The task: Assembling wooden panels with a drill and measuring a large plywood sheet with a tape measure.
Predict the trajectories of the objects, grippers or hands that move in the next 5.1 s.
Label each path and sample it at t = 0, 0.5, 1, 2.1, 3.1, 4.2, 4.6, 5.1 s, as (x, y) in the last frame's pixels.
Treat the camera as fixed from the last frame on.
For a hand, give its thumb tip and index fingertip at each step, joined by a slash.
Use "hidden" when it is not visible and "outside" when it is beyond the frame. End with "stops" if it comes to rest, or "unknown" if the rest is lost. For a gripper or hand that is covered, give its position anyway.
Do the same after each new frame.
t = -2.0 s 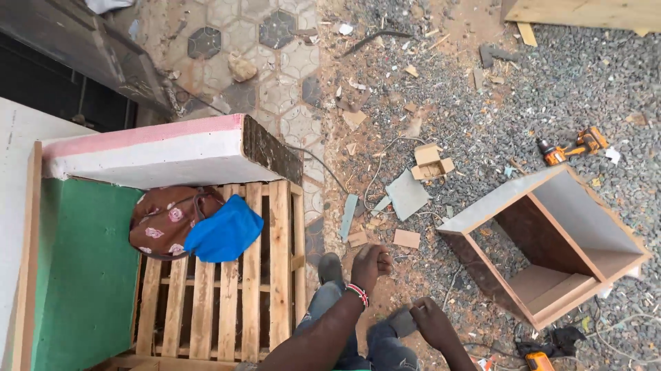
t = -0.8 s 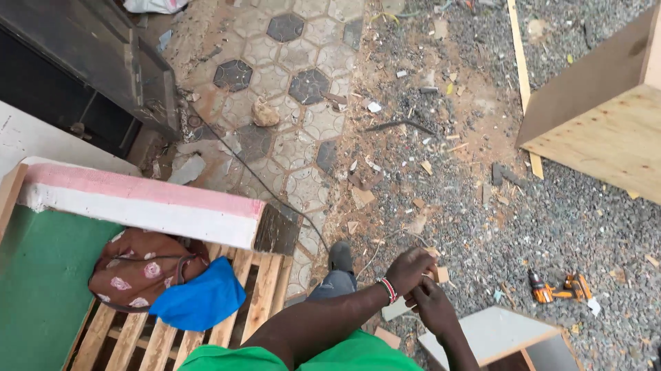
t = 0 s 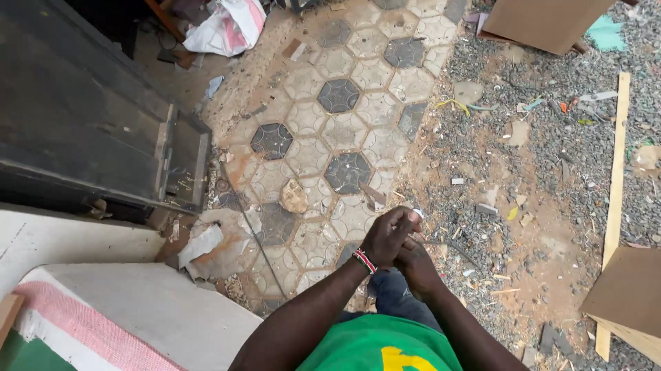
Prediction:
left hand: (414, 221)/(420, 231) (415, 64)/(430, 81) outside outside outside outside outside outside
right hand: (390, 257)/(380, 254) (413, 101)/(405, 99) outside outside outside outside outside outside

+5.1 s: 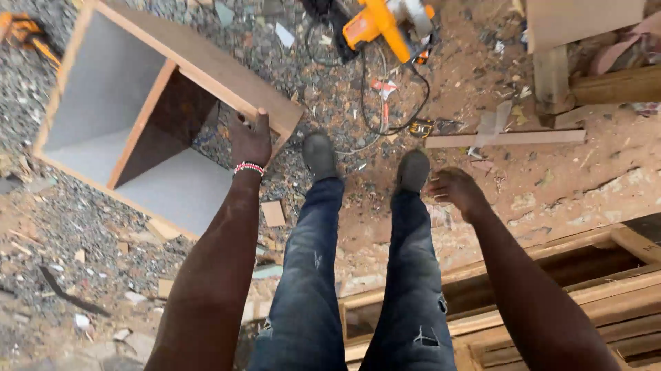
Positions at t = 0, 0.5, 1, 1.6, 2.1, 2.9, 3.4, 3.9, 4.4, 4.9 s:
small wooden cabinet with shelf: (165, 118) (227, 149) (175, 139) (175, 141) (192, 149) (190, 145) (189, 147) (186, 147) (191, 145) (185, 139)
long narrow wooden strip: (506, 138) (502, 142) (544, 152) (430, 45) outside (340, 121) (495, 96) (477, 67) (439, 98) (448, 67)
left hand: (260, 113)/(242, 113) (266, 111)/(266, 138) (272, 108)/(277, 141) (265, 132)/(278, 155) (267, 143)/(275, 152) (268, 148)/(274, 151) (267, 149)/(273, 154) (265, 152)/(273, 157) (268, 152)/(274, 155) (265, 128)/(269, 143)
right hand: (436, 172)/(434, 174) (444, 128)/(440, 139) (515, 164)/(520, 171) (429, 259)/(403, 211) (306, 95)/(307, 99) (361, 197)/(375, 205) (338, 135)/(348, 146) (364, 109)/(372, 120) (413, 161)/(416, 169) (449, 188)/(459, 189)

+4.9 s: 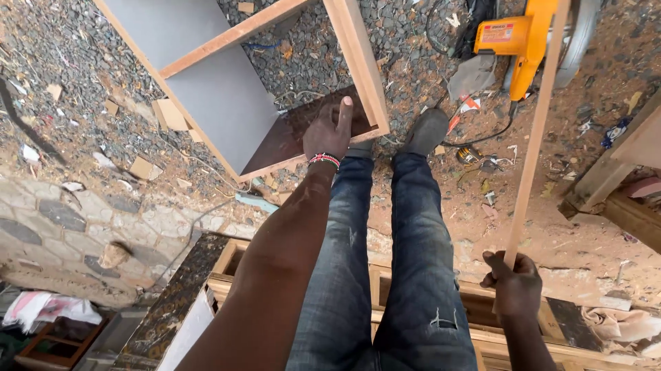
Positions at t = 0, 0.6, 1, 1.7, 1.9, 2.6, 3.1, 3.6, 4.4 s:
small wooden cabinet with shelf: (248, 57) (260, 53) (256, 58) (248, 68) (246, 64) (249, 66) (266, 70) (288, 33) (219, 73)
long narrow wooden strip: (537, 129) (542, 175) stops
left hand: (350, 105)/(336, 110) (373, 99)/(352, 104) (373, 104)/(346, 101) (371, 106)/(359, 106) (377, 107)/(360, 106) (384, 106)/(359, 99) (369, 156)/(367, 136) (186, 98)/(175, 88) (172, 79)/(174, 62)
right hand: (486, 257)/(493, 261) (467, 280)/(477, 274) (423, 209)/(429, 195) (343, 73)/(362, 35) (341, 64)/(359, 31) (368, 90)/(382, 68) (379, 101)/(401, 81) (388, 91)/(421, 42) (316, 64)/(377, 56)

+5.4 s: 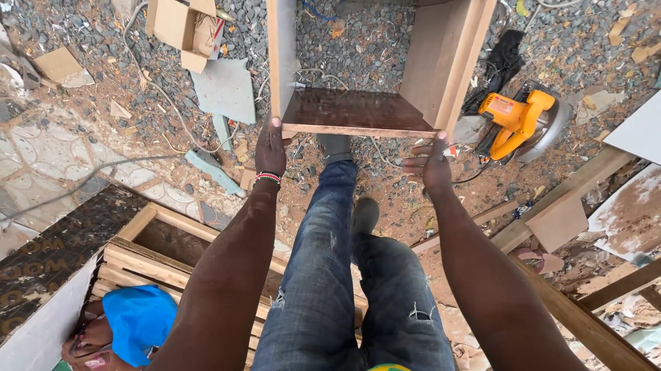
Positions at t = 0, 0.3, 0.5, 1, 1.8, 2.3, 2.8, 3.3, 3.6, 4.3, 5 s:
small wooden cabinet with shelf: (372, 52) (379, 26) stops
left hand: (275, 119)/(272, 108) (296, 169)/(289, 150) (328, 201)/(327, 198) (426, 316)/(411, 274) outside outside outside outside outside/(476, 360) outside outside/(333, 15)
right hand: (441, 136)/(411, 152) (400, 198)/(395, 198) (415, 229)/(410, 225) outside/(401, 331) outside outside outside outside outside (460, 338)/(440, 310) (415, 284)/(389, 264)

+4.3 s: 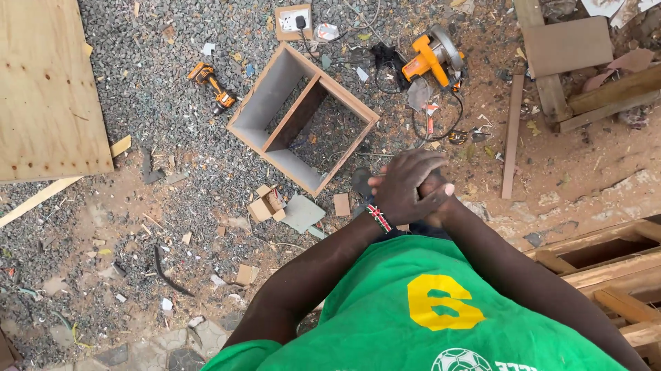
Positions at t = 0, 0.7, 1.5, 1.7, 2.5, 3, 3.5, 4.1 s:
small wooden cabinet with shelf: (303, 120) (303, 120) (315, 115) (326, 94) (335, 104) (337, 120) (320, 129) (309, 93)
left hand: (448, 191)/(449, 161) (281, 138)/(291, 142) (303, 124)/(306, 124) (332, 104)/(330, 108) (331, 146)/(332, 145) (315, 190)/(330, 176) (325, 188)/(341, 197) (299, 148)/(316, 161)
right hand: (407, 175)/(401, 177) (392, 181)/(382, 187) (439, 228)/(436, 237) (436, 224)/(434, 231) (439, 221)/(433, 225) (374, 120)/(375, 113) (331, 100)/(348, 94) (311, 125)/(325, 122)

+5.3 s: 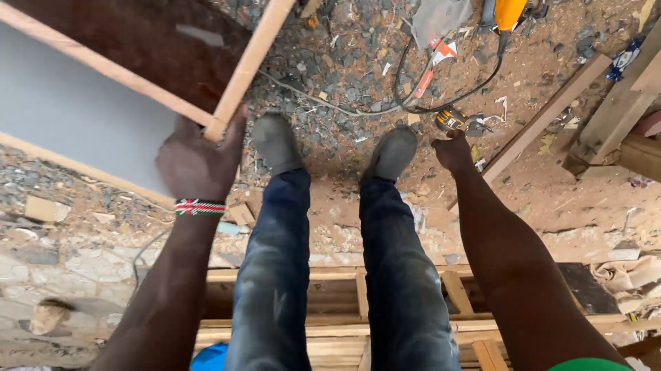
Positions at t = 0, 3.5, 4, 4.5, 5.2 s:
small wooden cabinet with shelf: (124, 82) hidden hidden (174, 11) outside
yellow and black tape measure: (450, 120) (316, 227) (319, 226) (318, 230) (517, 60)
right hand: (433, 141)/(451, 131) (284, 211)/(288, 220) (287, 210)/(289, 220) (286, 214)/(289, 223) (475, 20)/(464, 42)

